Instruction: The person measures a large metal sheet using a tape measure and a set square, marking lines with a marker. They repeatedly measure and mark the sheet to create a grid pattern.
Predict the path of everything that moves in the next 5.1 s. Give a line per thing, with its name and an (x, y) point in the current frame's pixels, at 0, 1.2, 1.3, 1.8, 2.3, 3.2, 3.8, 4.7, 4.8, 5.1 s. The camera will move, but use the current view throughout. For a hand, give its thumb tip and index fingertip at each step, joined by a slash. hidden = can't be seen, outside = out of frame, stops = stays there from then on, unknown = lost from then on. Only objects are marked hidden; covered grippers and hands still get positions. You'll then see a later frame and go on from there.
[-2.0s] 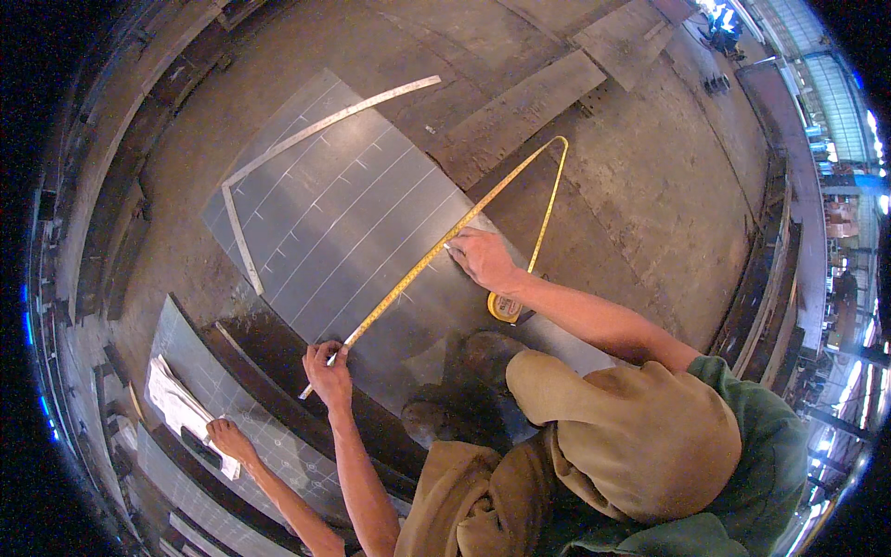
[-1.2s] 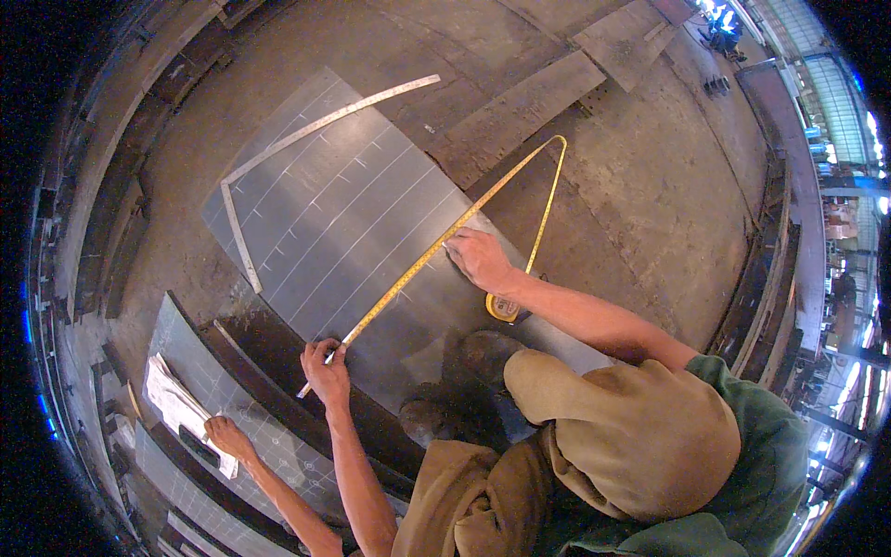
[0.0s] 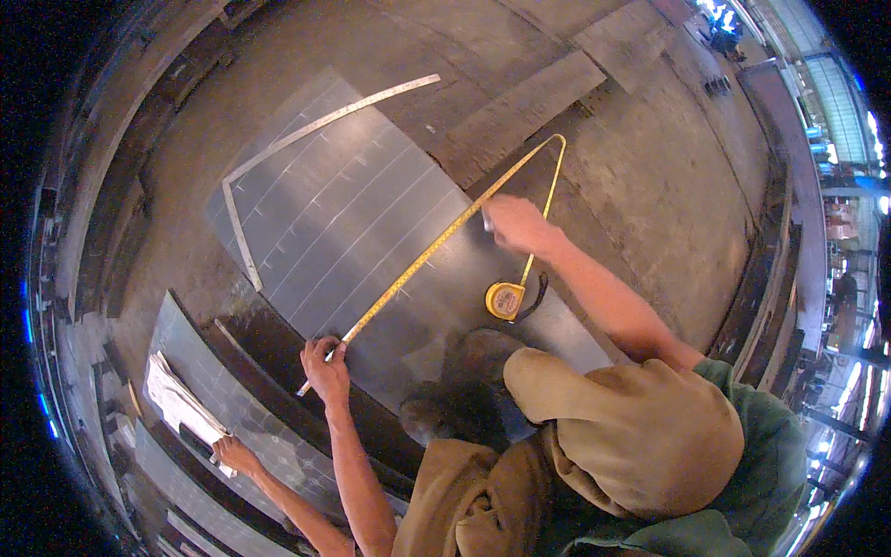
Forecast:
white chalk marker: (487, 223) (488, 193) (488, 193) (488, 193) (487, 193) (488, 211) (462, 230) (461, 229) (461, 228) (466, 216)
right hand: (497, 230)/(493, 220) (489, 192)/(489, 189) (490, 193)/(490, 190) (488, 194)/(488, 190) (488, 195)/(488, 191) (489, 219)/(487, 202) (463, 232)/(464, 227) (465, 238)/(466, 233) (467, 240)/(467, 234) (504, 253)/(497, 245)

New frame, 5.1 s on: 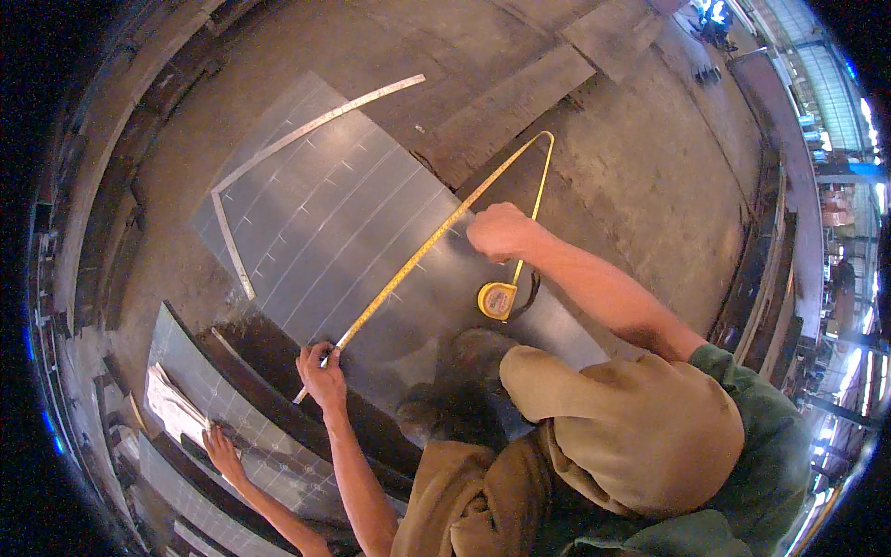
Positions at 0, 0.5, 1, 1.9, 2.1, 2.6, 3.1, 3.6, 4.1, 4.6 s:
yellow tape measure: (426, 248) (428, 245) (429, 244) (431, 242) (430, 244) (410, 277) (416, 260) stops
white chalk marker: (460, 216) (468, 196) (467, 198) (464, 200) (462, 201) hidden hidden hidden hidden (466, 202)
left hand: (335, 352)/(327, 348) (336, 351)/(328, 347) (335, 352)/(328, 348) (334, 353)/(326, 350) (333, 353)/(326, 351) (340, 360)/(331, 354) (343, 345)/(338, 337) (346, 340)/(340, 335) (342, 345)/(337, 338) (343, 347)/(336, 344)
right hand: (498, 252)/(491, 244) (468, 207)/(468, 193) (468, 207)/(466, 195) (469, 206)/(466, 197) (466, 206)/(463, 196) (462, 225)/(448, 214) (469, 206)/(466, 196) stops

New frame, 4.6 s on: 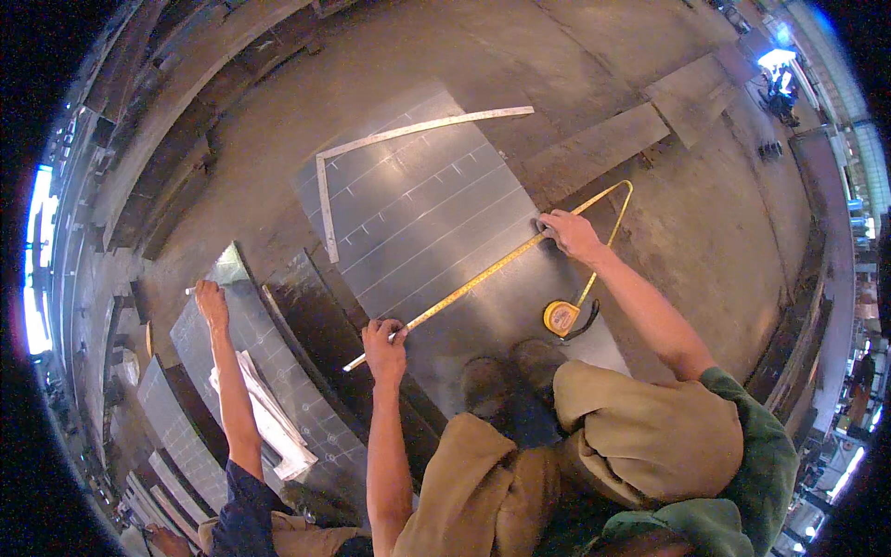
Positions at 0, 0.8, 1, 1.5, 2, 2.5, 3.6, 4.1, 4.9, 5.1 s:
left hand: (404, 332)/(398, 327) (388, 341)/(379, 337) (390, 341)/(382, 337) (392, 338)/(385, 336) stops

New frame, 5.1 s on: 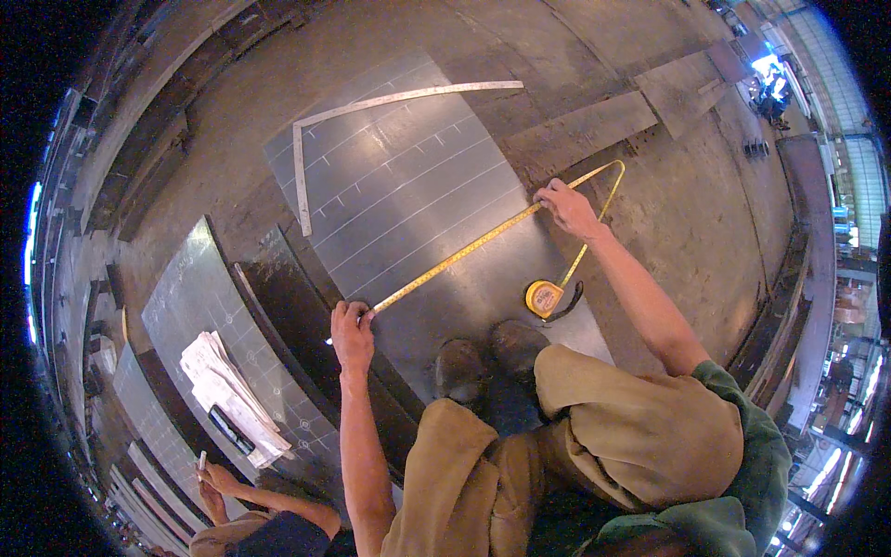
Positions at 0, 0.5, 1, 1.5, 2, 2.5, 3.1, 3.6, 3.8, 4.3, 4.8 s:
yellow tape measure: (477, 242) (477, 244) (477, 243) (477, 242) (477, 243) (476, 243) (478, 242) (477, 243) (475, 245) (471, 248) (474, 261)
white chalk marker: (543, 202) (542, 202) (542, 201) (543, 201) (543, 201) (544, 203) (544, 203) (546, 202) (544, 199) (499, 248) (495, 264)
right hand: (546, 206)/(538, 195) (545, 204)/(539, 198) (543, 205)/(537, 198) (544, 203)/(538, 198) (544, 204)/(537, 199) (546, 204)/(540, 198) (547, 205)/(538, 198) (545, 202)/(539, 189) (540, 199)/(543, 179) (499, 255)/(496, 242) (496, 269)/(497, 263)

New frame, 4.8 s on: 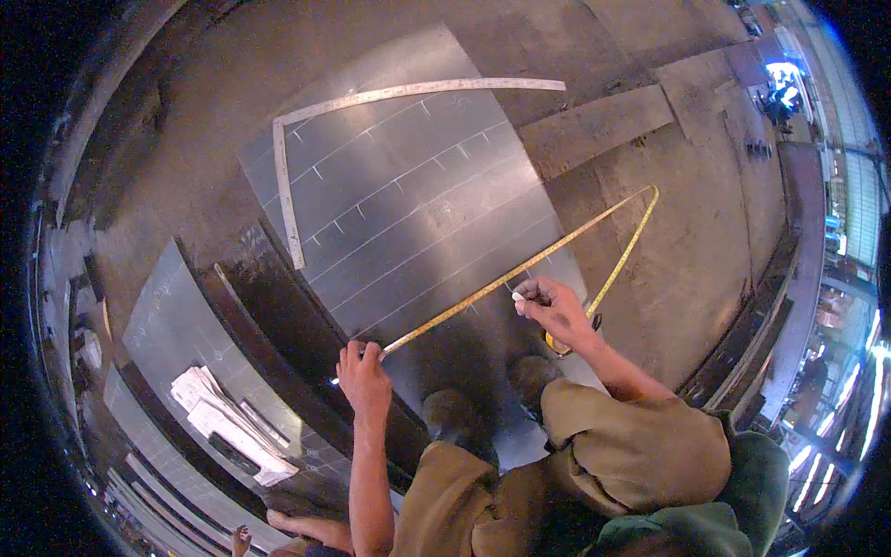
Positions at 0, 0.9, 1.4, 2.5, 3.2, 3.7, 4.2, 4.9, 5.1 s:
white chalk marker: (518, 297) (489, 295) (459, 323) (453, 319) (441, 318) (441, 317) (491, 284) (560, 238) (568, 229)
left hand: (375, 357)/(377, 353) (374, 348)/(376, 339) stops
right hand: (520, 305)/(519, 294) (490, 303)/(494, 287) (463, 330)/(461, 318) (455, 328)/(456, 317) (444, 325)/(448, 315) (442, 324)/(444, 313) (493, 384)/(497, 375) (551, 241)/(559, 228) (561, 236)/(564, 224)

